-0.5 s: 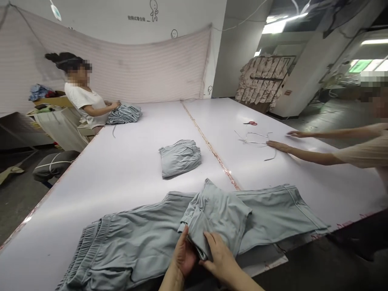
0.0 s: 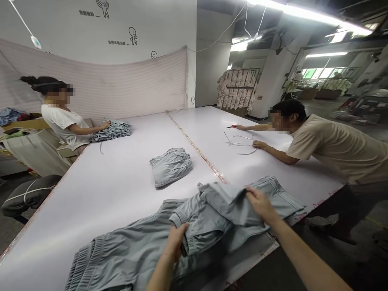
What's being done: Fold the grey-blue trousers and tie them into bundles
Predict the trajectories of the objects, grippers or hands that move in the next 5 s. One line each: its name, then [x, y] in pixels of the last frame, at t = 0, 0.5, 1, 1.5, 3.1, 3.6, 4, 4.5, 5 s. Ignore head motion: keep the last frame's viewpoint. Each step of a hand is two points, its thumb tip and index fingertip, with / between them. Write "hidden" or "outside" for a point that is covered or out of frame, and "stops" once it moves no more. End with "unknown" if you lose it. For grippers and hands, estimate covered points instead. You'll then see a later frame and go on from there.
grey-blue trousers: [215, 217] [176, 246] [172, 249] [172, 244] [224, 210] [179, 217] stops
left hand: [187, 223]/[185, 218] [99, 263]/[94, 249] [80, 272]/[77, 265] [165, 213]/[164, 213] unknown
right hand: [246, 192]/[239, 189] [232, 199]/[229, 199] [232, 194]/[229, 191] [231, 199]/[227, 196] [281, 194]/[279, 188] [233, 181]/[231, 176] [185, 161]/[189, 157] [177, 162]/[176, 164] [176, 163]/[173, 173]

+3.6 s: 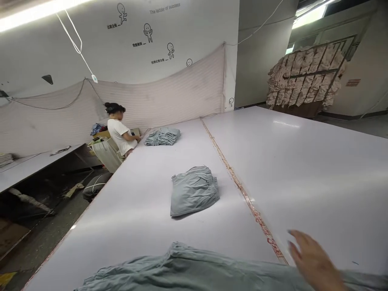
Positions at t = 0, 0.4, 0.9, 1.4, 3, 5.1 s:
grey-blue trousers: [194, 191] [192, 192] [191, 193] [190, 206] outside outside
right hand: [290, 246]/[287, 233] [210, 186]/[217, 178] [195, 192]/[195, 191] [191, 197]/[187, 208] [258, 212]/[251, 202] outside

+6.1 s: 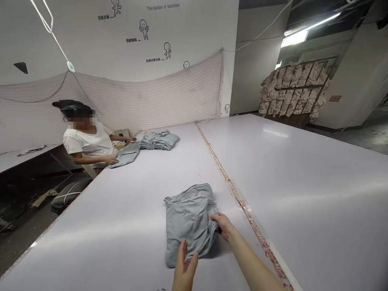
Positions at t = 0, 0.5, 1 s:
grey-blue trousers: [190, 221] [171, 237] [169, 243]
left hand: [192, 250]/[184, 242] [148, 255]/[147, 255] [137, 261]/[137, 264]
right hand: [208, 216]/[208, 213] [171, 268]/[167, 254] [187, 245]/[187, 223]

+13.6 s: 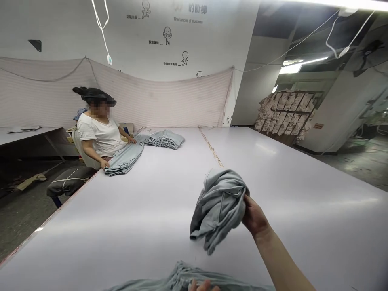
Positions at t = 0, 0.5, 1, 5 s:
grey-blue trousers: [218, 208] outside outside outside

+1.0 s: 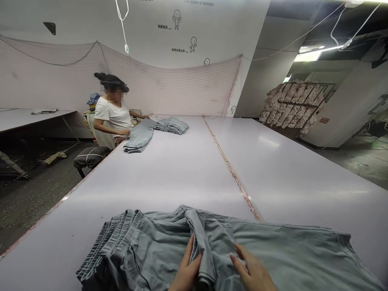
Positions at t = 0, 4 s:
grey-blue trousers: [213, 251] [275, 237]
right hand: [233, 257]/[229, 245] [353, 243]/[344, 234]

